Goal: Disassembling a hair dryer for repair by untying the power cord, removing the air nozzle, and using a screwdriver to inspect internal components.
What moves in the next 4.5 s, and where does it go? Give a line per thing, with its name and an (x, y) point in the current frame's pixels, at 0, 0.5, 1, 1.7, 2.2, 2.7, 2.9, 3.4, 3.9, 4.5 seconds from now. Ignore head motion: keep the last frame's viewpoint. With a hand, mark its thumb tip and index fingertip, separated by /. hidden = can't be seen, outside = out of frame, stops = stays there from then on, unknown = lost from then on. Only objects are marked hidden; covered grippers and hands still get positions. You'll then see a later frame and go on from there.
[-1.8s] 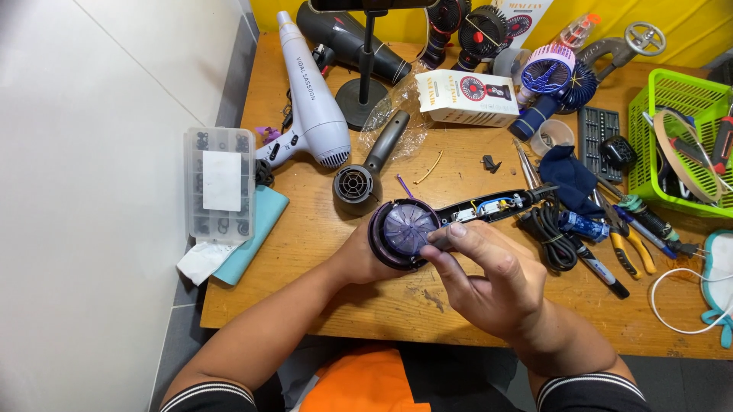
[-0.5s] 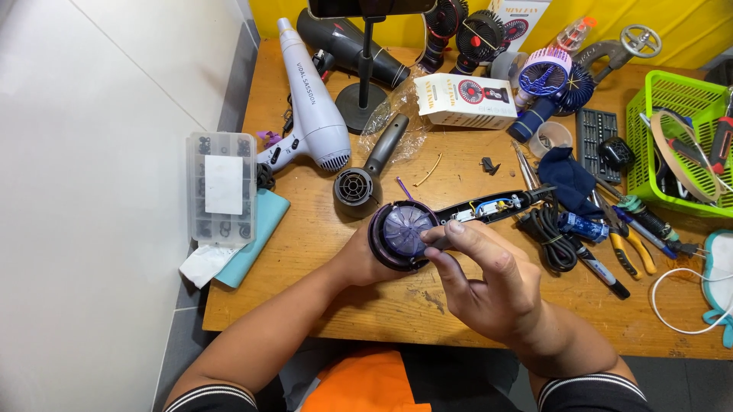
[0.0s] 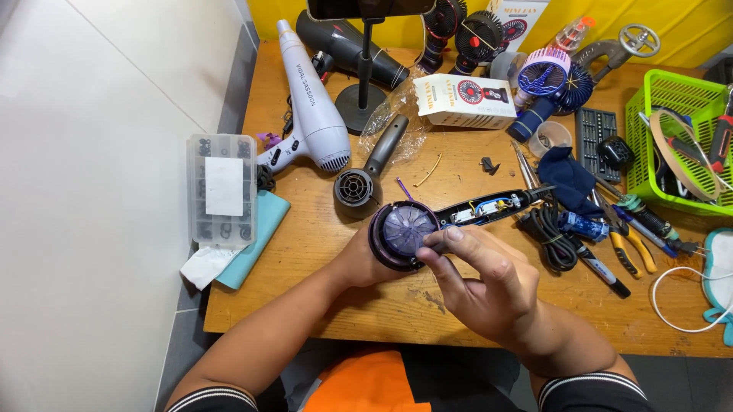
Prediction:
right hand: (420, 254)/(454, 240) (425, 255)/(451, 240) (423, 255)/(444, 237) (421, 256)/(457, 243) (427, 254)/(450, 229) (423, 268)/(454, 230) (424, 261)/(462, 223) (424, 259)/(453, 237) (426, 255)/(446, 231) (421, 265)/(445, 233)

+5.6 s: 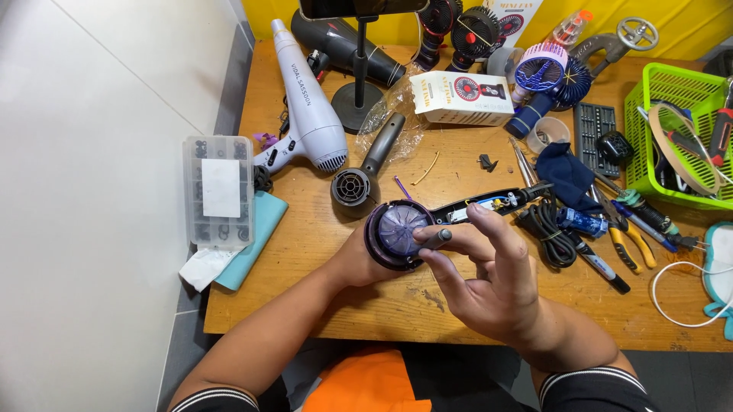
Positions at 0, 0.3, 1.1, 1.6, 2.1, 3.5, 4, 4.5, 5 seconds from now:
right hand: (428, 256)/(473, 213) (431, 256)/(463, 216) (422, 256)/(454, 225) (421, 254)/(452, 231) (418, 261)/(451, 236) stops

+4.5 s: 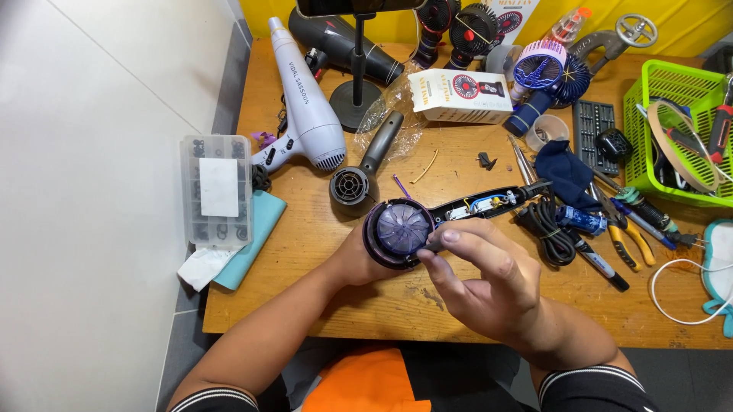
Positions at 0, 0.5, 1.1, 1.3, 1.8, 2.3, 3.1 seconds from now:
right hand: (421, 254)/(448, 237) (422, 258)/(454, 236) (425, 257)/(453, 231) (435, 261)/(458, 228) (434, 263)/(457, 230) (432, 267)/(458, 234) (440, 261)/(462, 231)

